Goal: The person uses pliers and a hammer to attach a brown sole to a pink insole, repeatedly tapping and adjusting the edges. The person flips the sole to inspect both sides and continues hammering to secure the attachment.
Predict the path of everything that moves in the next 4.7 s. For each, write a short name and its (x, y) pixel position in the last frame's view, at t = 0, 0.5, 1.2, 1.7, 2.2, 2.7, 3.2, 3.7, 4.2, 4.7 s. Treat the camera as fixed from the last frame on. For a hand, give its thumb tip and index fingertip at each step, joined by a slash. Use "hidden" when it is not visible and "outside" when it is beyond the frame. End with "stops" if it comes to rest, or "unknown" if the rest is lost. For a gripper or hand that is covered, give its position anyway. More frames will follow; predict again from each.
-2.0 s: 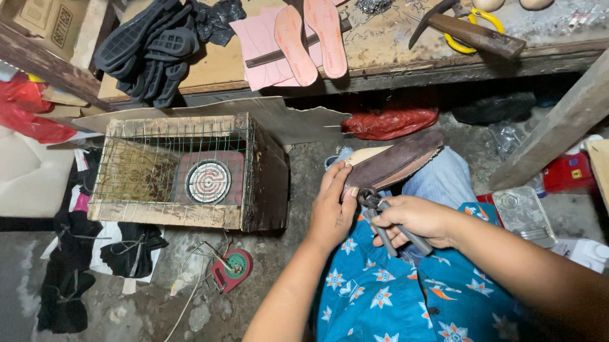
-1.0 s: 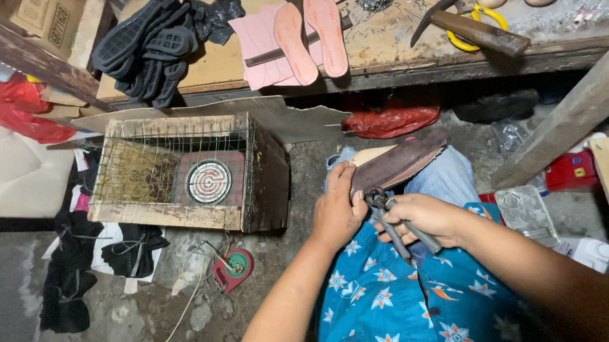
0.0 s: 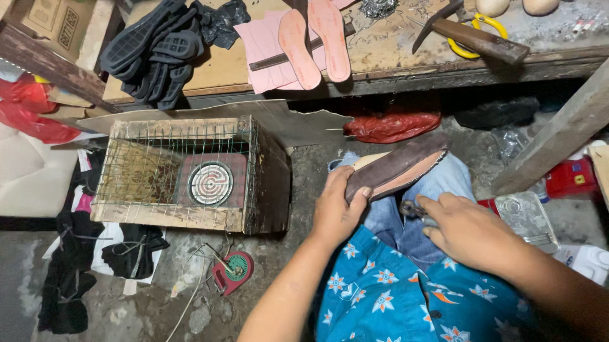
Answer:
brown shoe with pink insole: (395, 166) (402, 182) (399, 177) (406, 172) (410, 172) (391, 182) (330, 208) (357, 210) (402, 208) (402, 191)
metal pincer pliers: (419, 213) (474, 244) (474, 244) (474, 244) (474, 244) (474, 244) (474, 244) (474, 244) (474, 244) (484, 194)
wooden-handled hammer: (470, 37) (470, 37) (455, 106) (417, 182) (422, 191) (406, 161) (471, 34) (482, 37) stops
left hand: (366, 189)/(353, 169) (367, 188)/(360, 181) (375, 205)/(361, 166) (376, 203)/(363, 166) (377, 205)/(367, 169) (380, 207)/(370, 169) (287, 168)/(309, 144) (344, 159)/(355, 150) (434, 163)/(421, 141) (434, 182)/(440, 139)
right hand: (430, 234)/(421, 200) (455, 167)/(456, 136) (451, 145)/(453, 128) (427, 211)/(433, 192) (393, 203)/(405, 183) (411, 180)/(424, 166) (475, 54)/(496, 31) (382, 174)/(379, 148) (445, 200)/(455, 171) (463, 213)/(473, 206)

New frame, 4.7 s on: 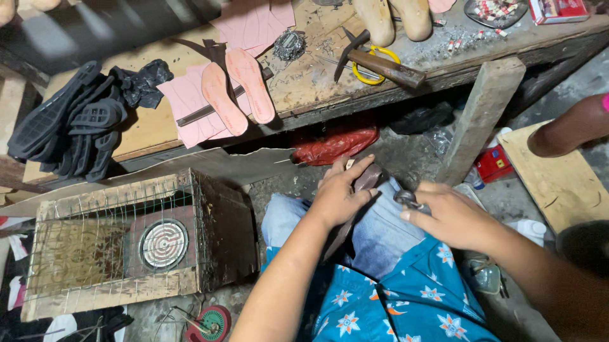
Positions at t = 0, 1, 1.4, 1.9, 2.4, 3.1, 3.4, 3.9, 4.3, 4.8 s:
brown shoe with pink insole: (350, 211) (375, 178) (373, 178) (369, 178) (367, 177) (371, 183) (373, 185) (365, 205) (354, 217) (349, 221)
metal pincer pliers: (413, 202) (392, 188) (392, 188) (394, 190) (392, 191) (393, 192) (394, 194) (387, 212) (374, 227) (370, 231)
left hand: (376, 196)/(372, 156) (373, 191)/(375, 164) (374, 187)/(377, 165) (375, 190)/(377, 169) (379, 193)/(379, 172) (379, 191)/(377, 173) (381, 193)/(378, 175) (368, 215)/(367, 193) (357, 229)/(349, 208) (353, 235)/(342, 204)
right hand: (408, 218)/(416, 209) (401, 198)/(400, 188) (393, 203)/(396, 190) (398, 204)/(401, 192) (397, 204)/(401, 193) (390, 207)/(400, 195) (393, 207)/(400, 197) (397, 227)/(397, 209) (381, 239)/(376, 215) (377, 241)/(368, 218)

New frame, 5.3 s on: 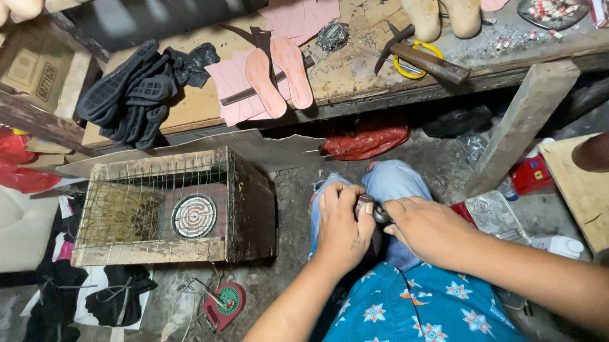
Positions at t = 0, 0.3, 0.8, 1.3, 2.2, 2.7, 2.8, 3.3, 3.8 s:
brown shoe with pink insole: (365, 206) (368, 207) (395, 201) (353, 194) (356, 191) (355, 189) (355, 189) (370, 168) (341, 172)
metal pincer pliers: (384, 216) (418, 251) (447, 268) stops
wooden-handled hammer: (422, 61) (422, 61) (422, 60) (436, 70) (428, 194) (474, 192) (526, 219) (485, 179) (412, 183)
left hand: (369, 208)/(362, 189) (380, 220)/(360, 183) (394, 216)/(417, 178) (391, 210)/(386, 165) (390, 205)/(376, 170) (390, 205)/(377, 162) (389, 204)/(377, 163) (380, 188)/(360, 146) (363, 187)/(329, 148)
right hand: (390, 234)/(394, 215) (426, 275)/(416, 238) (433, 106)/(449, 69) (437, 110)/(436, 99) (443, 224)/(459, 212) (463, 220)/(463, 206) (492, 217)/(484, 200) (479, 204)/(475, 175) (425, 206)/(420, 172)

